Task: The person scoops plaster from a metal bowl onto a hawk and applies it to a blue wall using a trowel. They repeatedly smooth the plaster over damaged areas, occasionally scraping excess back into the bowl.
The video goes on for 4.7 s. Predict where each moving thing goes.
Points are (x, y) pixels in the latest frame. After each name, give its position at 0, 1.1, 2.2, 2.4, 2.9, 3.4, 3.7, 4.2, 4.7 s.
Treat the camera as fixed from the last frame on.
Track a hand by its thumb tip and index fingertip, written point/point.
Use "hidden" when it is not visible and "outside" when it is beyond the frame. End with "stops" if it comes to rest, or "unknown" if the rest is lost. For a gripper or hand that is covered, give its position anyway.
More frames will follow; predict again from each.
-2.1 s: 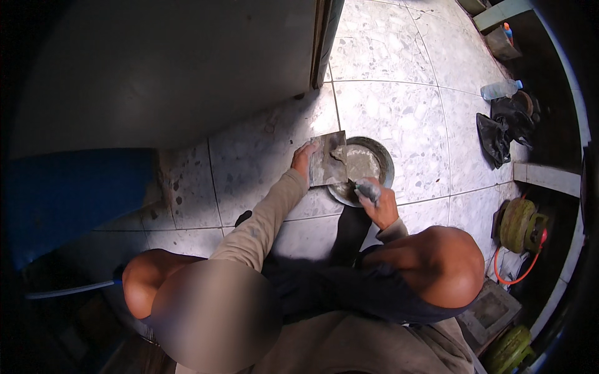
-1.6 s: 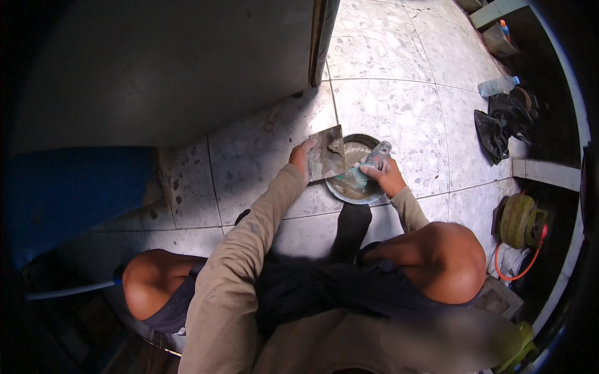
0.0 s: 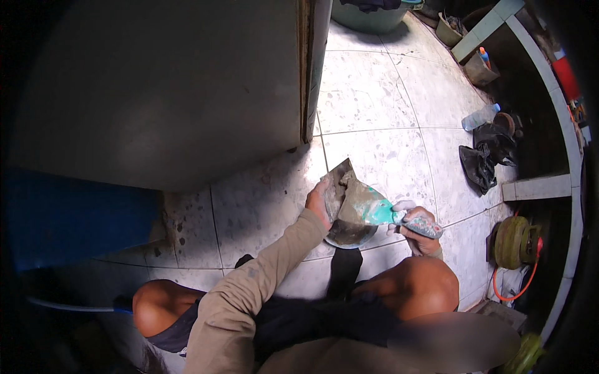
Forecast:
square metal plaster plate (hawk): (337, 187) (352, 180) hidden hidden hidden hidden hidden hidden hidden
teal putty knife trowel: (386, 211) (471, 167) hidden hidden hidden hidden hidden hidden hidden
left hand: (329, 179)/(341, 175) (330, 166)/(345, 155) unknown
right hand: (400, 232)/(406, 221) (508, 181)/(496, 168) unknown

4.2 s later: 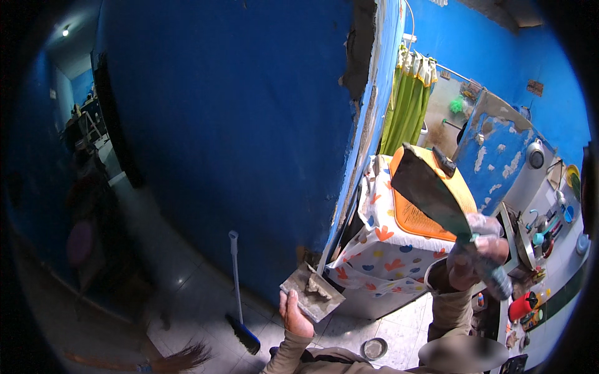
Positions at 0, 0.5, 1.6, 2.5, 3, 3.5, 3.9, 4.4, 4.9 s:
square metal plaster plate (hawk): (313, 293) (294, 292) (288, 291) (300, 294) (300, 293) (295, 293) (297, 294) (297, 294) (292, 296)
teal putty knife trowel: (451, 213) (428, 106) (419, 129) (466, 74) (416, 33) (421, 28) (356, 97) (377, 50) (401, 29)
left hand: (289, 292)/(294, 281) (272, 291)/(271, 285) (267, 289)/(267, 284) (276, 292)/(278, 285) (277, 291)/(278, 287) (274, 291)/(277, 285) (277, 291)/(277, 287) (277, 292)/(279, 287) (273, 294)/(274, 290)
right hand: (451, 258)/(478, 241) (464, 129)/(461, 99) (450, 150)/(453, 124) (502, 65)/(502, 26) outside outside (359, 77)/(359, 28) (366, 4)/outside outside

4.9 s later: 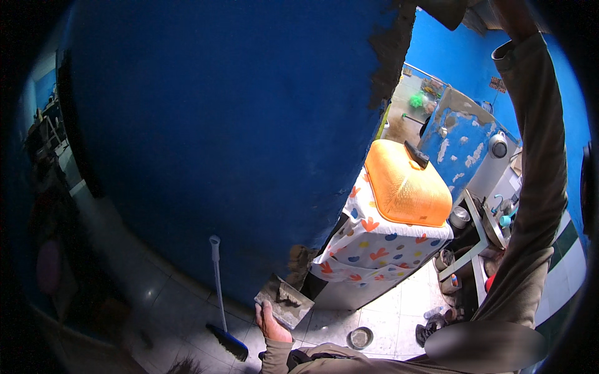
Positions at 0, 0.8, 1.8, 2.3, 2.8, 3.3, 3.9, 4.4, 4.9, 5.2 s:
square metal plaster plate (hawk): (285, 302) (290, 300) (285, 302) (279, 305) (286, 302) (288, 282) (303, 292) (303, 298) stops
teal putty knife trowel: (447, 9) (445, 12) (442, 11) (414, 246) (392, 260) (360, 290) (352, 292) (342, 298) (366, 281) (363, 280)
left hand: (265, 303)/(261, 297) (265, 301)/(263, 294) (265, 300)/(267, 292) (263, 301)/(259, 294) (271, 299)/(271, 288) (274, 289)/(263, 276) (294, 302)/(288, 294) (291, 291)/(291, 280) (286, 289)/(291, 282) (288, 292)/(291, 285)

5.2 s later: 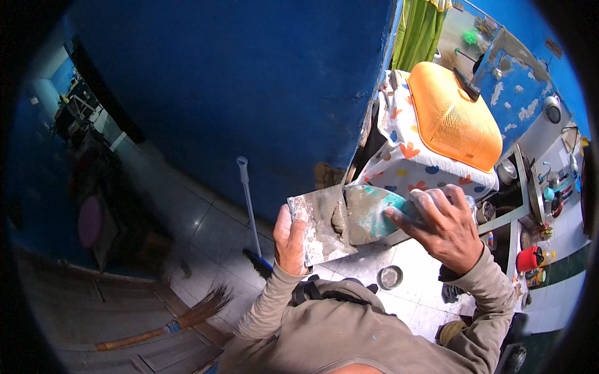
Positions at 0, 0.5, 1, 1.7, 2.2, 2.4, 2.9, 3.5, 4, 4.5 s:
square metal plaster plate (hawk): (322, 225) (313, 218) (294, 226) stops
teal putty knife trowel: (386, 212) (476, 40) outside outside outside outside outside outside outside outside
left hand: (303, 216)/(308, 208) (288, 209)/(293, 203) (275, 221)/(274, 209) (275, 218)/(277, 207) (278, 219)/(279, 209) (278, 219)/(278, 209) (277, 220)/(273, 213) (282, 221)/(276, 211) (279, 221)/(284, 216) (279, 224)/(281, 215)
right hand: (423, 223)/(394, 208) (477, 77)/(481, 38) unknown

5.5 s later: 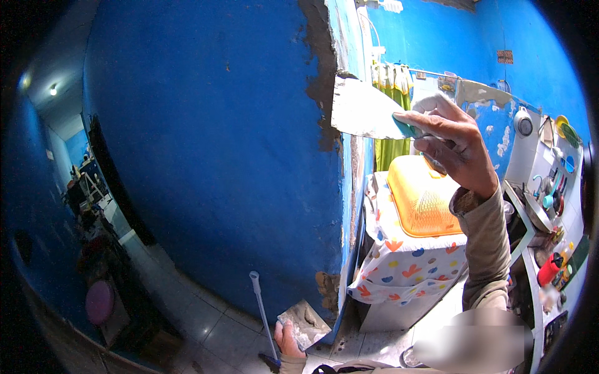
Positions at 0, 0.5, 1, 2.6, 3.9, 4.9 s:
square metal plaster plate (hawk): (303, 325) (314, 291) (299, 303) (307, 277) (301, 312) (303, 315)
teal putty knife trowel: (384, 116) (369, 247) (392, 250) (361, 293) (359, 91) (371, 37)
left hand: (286, 323)/(289, 317) (291, 295)/(288, 282) (279, 295)/(281, 285) (294, 292)/(289, 284) (291, 318)/(290, 317) (292, 319)/(293, 317)
right hand: (415, 145)/(403, 118) (396, 256)/(377, 250) (415, 263)/(401, 251) (382, 300)/(371, 289) (366, 117)/(358, 91) (425, 55)/(386, 43)

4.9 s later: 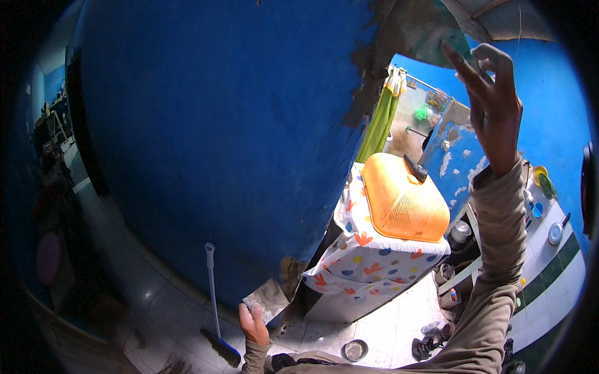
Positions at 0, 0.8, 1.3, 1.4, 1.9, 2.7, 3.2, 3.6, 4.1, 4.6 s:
square metal plaster plate (hawk): (266, 301) (267, 303) (266, 304) (265, 304) (266, 304) (266, 305) (266, 306) (260, 305) (262, 312) (260, 312)
teal putty knife trowel: (432, 39) (408, 128) (382, 164) (401, 117) (382, 155) (362, 181) (358, 164) (422, 129) (394, 114) (408, 90)
left hand: (255, 305)/(254, 302) (256, 307)/(255, 305) (255, 307)/(254, 305) (255, 306)/(253, 305) (255, 306)/(254, 303) (255, 307)/(254, 307) (254, 309)/(253, 307) (250, 309)/(249, 308) (253, 317)/(250, 314) (246, 318)/(240, 308)
right hand: (472, 78)/(450, 53) (443, 157)/(422, 135) (426, 187)/(398, 166) (445, 152)/(419, 123) (425, 179)/(396, 154) (407, 200)/(375, 178) (393, 182)/(379, 165) (438, 156)/(433, 139) (413, 134)/(406, 123) (429, 109)/(426, 98)

